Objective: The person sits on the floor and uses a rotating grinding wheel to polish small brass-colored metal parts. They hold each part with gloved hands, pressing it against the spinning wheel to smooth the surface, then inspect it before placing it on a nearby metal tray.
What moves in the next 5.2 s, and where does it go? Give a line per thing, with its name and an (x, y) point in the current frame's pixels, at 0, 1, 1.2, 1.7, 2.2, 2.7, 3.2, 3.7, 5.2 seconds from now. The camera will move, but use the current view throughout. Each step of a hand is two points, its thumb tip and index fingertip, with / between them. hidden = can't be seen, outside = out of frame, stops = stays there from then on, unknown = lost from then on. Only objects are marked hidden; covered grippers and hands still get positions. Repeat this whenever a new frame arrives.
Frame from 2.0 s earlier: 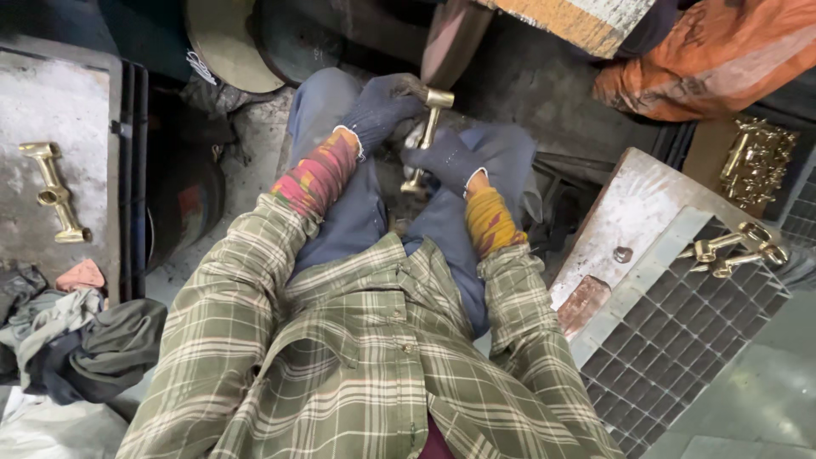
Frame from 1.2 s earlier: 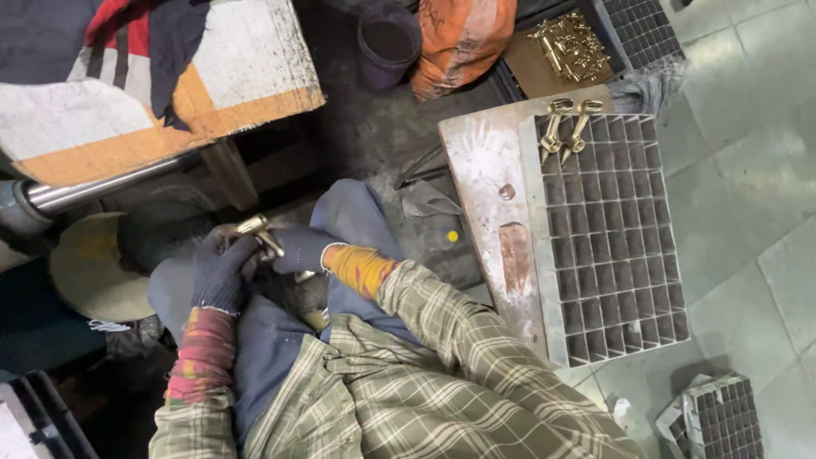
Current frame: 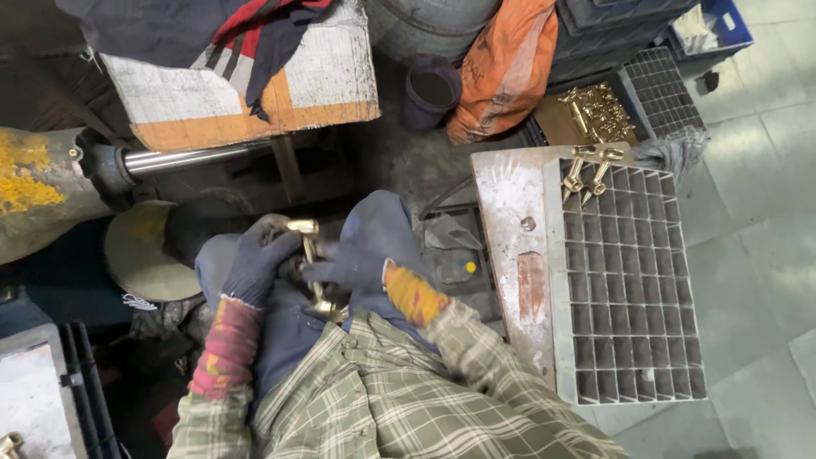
brass three-socket pipe fitting: (312, 268) (291, 265) (267, 262) (284, 262) (276, 273) (274, 265) (257, 266) (263, 260) (310, 282)
reddish polishing compound bar: (530, 287) (530, 287) (541, 284) (527, 271) (342, 243) (325, 236) (449, 219) hidden (532, 267)
left hand: (297, 236)/(297, 229) (277, 268)/(286, 256) (265, 270)/(258, 255) (285, 273)/(271, 257) (257, 267)/(266, 267) (259, 258)/(265, 262) (243, 268)/(252, 258) (241, 257)/(254, 253) (322, 289)/(303, 260)
right hand: (305, 271)/(308, 262) (412, 255)/(406, 239) (508, 262)/(541, 248) (529, 256)/(530, 257) (333, 230)/(335, 235) (313, 221)/(322, 226) (437, 218)/(436, 217) (523, 244)/(528, 239) (343, 243)/(327, 224)

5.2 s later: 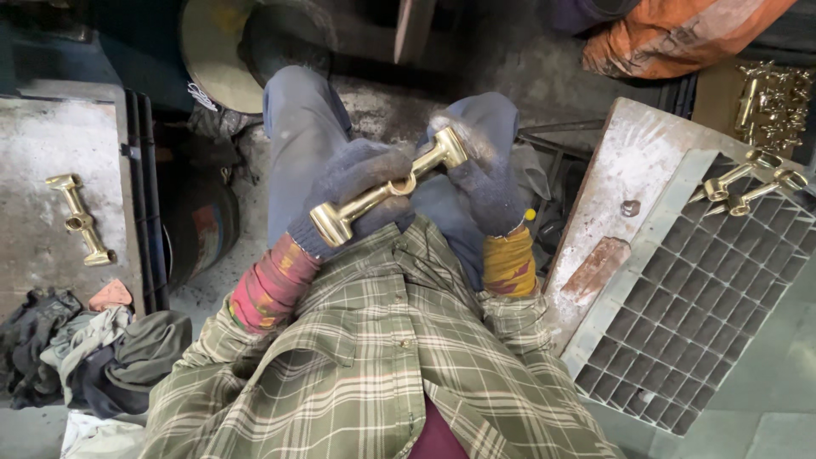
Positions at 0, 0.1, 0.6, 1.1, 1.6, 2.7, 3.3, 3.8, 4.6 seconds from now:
brass three-socket pipe fitting: (396, 185) (392, 171) (375, 73) (370, 68) (371, 63) (367, 182) (368, 113) (371, 71) (368, 70)
left hand: (410, 205)/(409, 162) (404, 191)/(404, 147) (383, 76)/(379, 57) (379, 63)/(378, 61) (377, 56)/(379, 61) (367, 209)/(367, 157) (370, 127)/(375, 97) (370, 72)/(368, 82) (371, 61)/(372, 53)
right hand: (451, 159)/(439, 123) (449, 153)/(438, 117) (430, 77)/(416, 76) (426, 61)/(415, 74) (426, 57)/(411, 72) (422, 176)/(418, 133) (429, 113)/(415, 95) (429, 72)/(421, 73) (423, 69)/(415, 72)

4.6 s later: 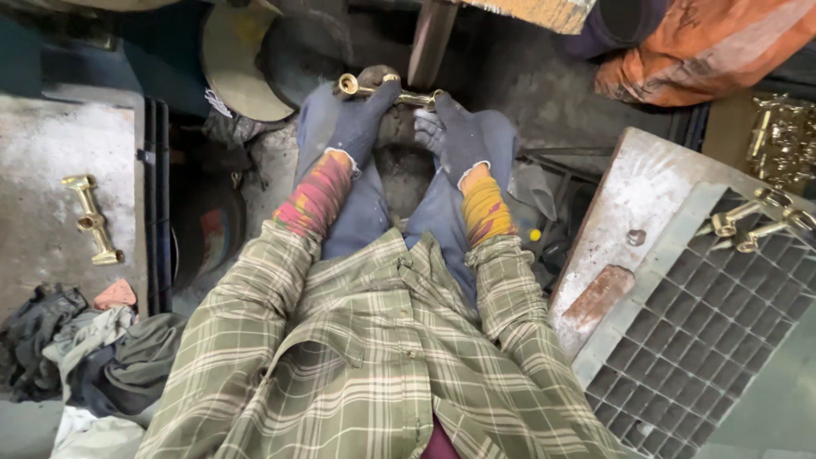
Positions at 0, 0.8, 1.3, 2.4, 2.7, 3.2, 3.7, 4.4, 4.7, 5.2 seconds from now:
brass three-socket pipe fitting: (390, 93) (392, 119) (393, 118) (395, 96) (396, 95) (404, 147) (393, 215) (371, 191) (422, 224) (424, 240)
left hand: (394, 86)/(395, 78) (393, 138)/(395, 103) (398, 126)/(399, 92) (401, 89)/(401, 86) (406, 77)/(409, 82) (401, 172)/(408, 142) (401, 246)/(401, 202) (380, 171)/(389, 176) (437, 224)/(448, 221) (446, 185)/(448, 190)
right hand: (443, 95)/(434, 96) (433, 140)/(440, 100) (440, 128)/(433, 105) (447, 94)/(431, 98) (448, 94)/(433, 97) (460, 178)/(467, 140) (436, 219)/(445, 177) (412, 235)/(440, 185) (471, 175)/(463, 147) (454, 205)/(452, 200)

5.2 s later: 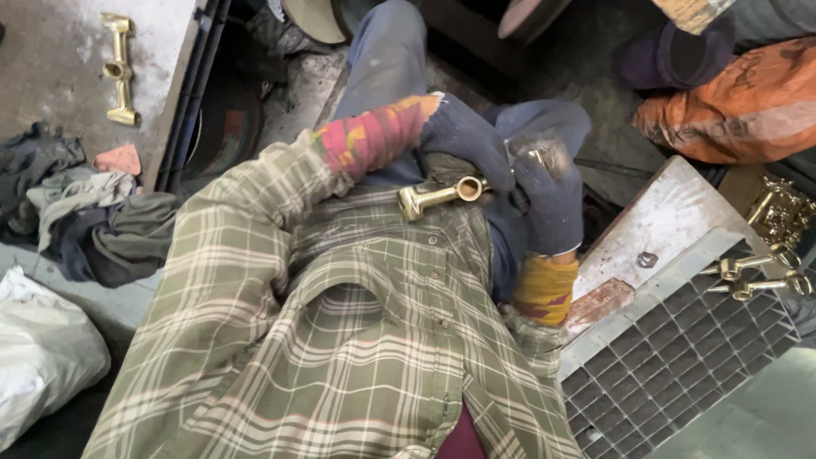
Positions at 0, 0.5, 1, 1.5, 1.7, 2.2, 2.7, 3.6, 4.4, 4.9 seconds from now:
brass three-socket pipe fitting: (477, 186) (546, 179) (538, 181) (547, 138) (526, 94) (523, 63) (516, 64) (544, 180) (562, 192) (553, 204)
left hand: (521, 137)/(516, 144) (466, 172)/(500, 120) (473, 166)/(507, 115) (475, 132)/(496, 82) (472, 87)/(480, 53) (482, 51)/(475, 46) (481, 49)/(478, 51) (484, 146)/(505, 96) (482, 163)/(512, 112) (486, 171)/(521, 127)
right hand: (524, 159)/(520, 155) (588, 196)/(599, 193) (617, 220)/(618, 197) (599, 149)/(582, 162) (571, 103)/(557, 110) (571, 72)/(554, 78) (563, 66)/(548, 77) (576, 230)/(610, 207) (612, 239)/(631, 207) (606, 310)/(638, 234)

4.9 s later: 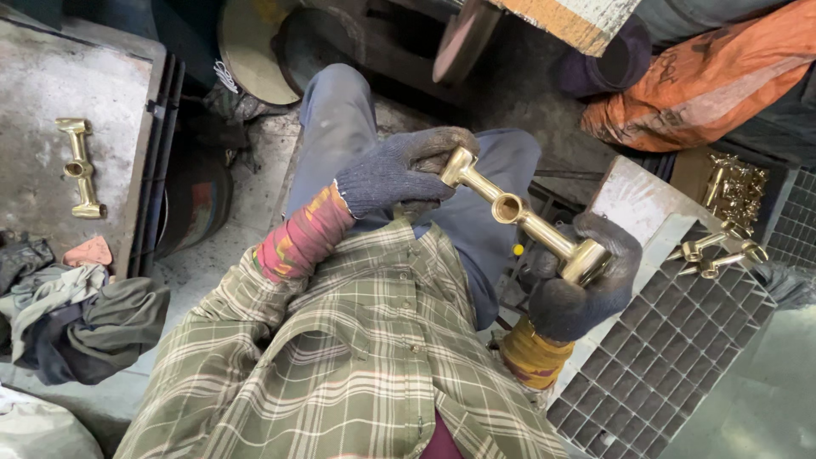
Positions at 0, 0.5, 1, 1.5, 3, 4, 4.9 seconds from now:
brass three-socket pipe fitting: (514, 212) (515, 194) (484, 165) (433, 136) (433, 149) (425, 150) (435, 141)
reddish polishing compound bar: (584, 305) (584, 305) (584, 305) (584, 305) (479, 157) (538, 186) (577, 323)
left hand: (451, 194)/(474, 150) (449, 191)/(459, 159) (424, 170)/(434, 149) (415, 139)/(404, 113) (433, 154)/(433, 138) (433, 162)/(426, 129) (434, 152)/(429, 117)
right hand: (573, 296)/(593, 224) (504, 233)/(527, 200) (471, 195)/(496, 164) (533, 229)/(551, 223) (470, 135)/(471, 141) (529, 166)/(544, 170) (504, 220)/(510, 196)

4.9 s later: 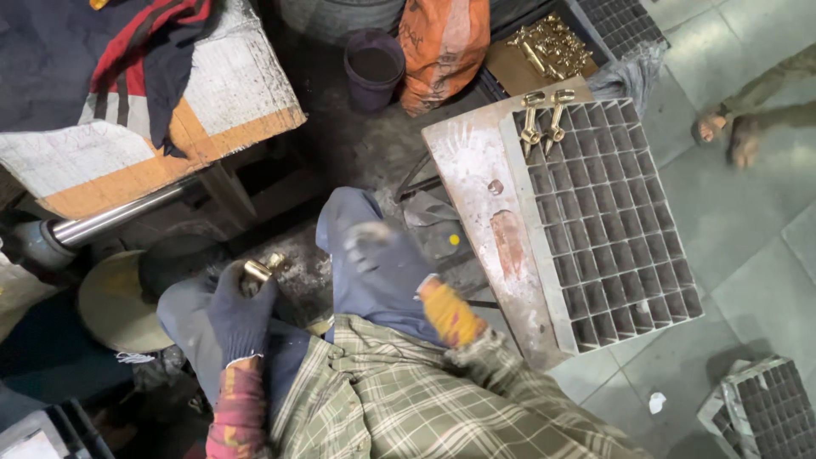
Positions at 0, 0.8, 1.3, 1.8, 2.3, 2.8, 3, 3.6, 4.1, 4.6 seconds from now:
brass three-socket pipe fitting: (264, 269) (329, 249) (335, 244) (328, 234) (292, 213) (286, 211) (285, 211) (283, 210) (283, 219) (325, 291)
left hand: (270, 276)/(243, 261) (239, 314)/(210, 295) (208, 348)/(192, 336) (302, 285)/(283, 254) (279, 251)/(271, 241) (270, 245)/(274, 244) (268, 246)/(272, 241) (266, 245)/(271, 241) (267, 254)/(272, 259) (292, 326)/(277, 285)
right hand: (365, 257)/(351, 239) (342, 242)/(331, 236) (342, 239)/(333, 238) (339, 228)/(329, 229) (292, 204)/(293, 211) (285, 194)/(285, 202) (285, 195)/(285, 201) (284, 195)/(286, 198) (282, 223)/(283, 208) (327, 298)/(325, 274)

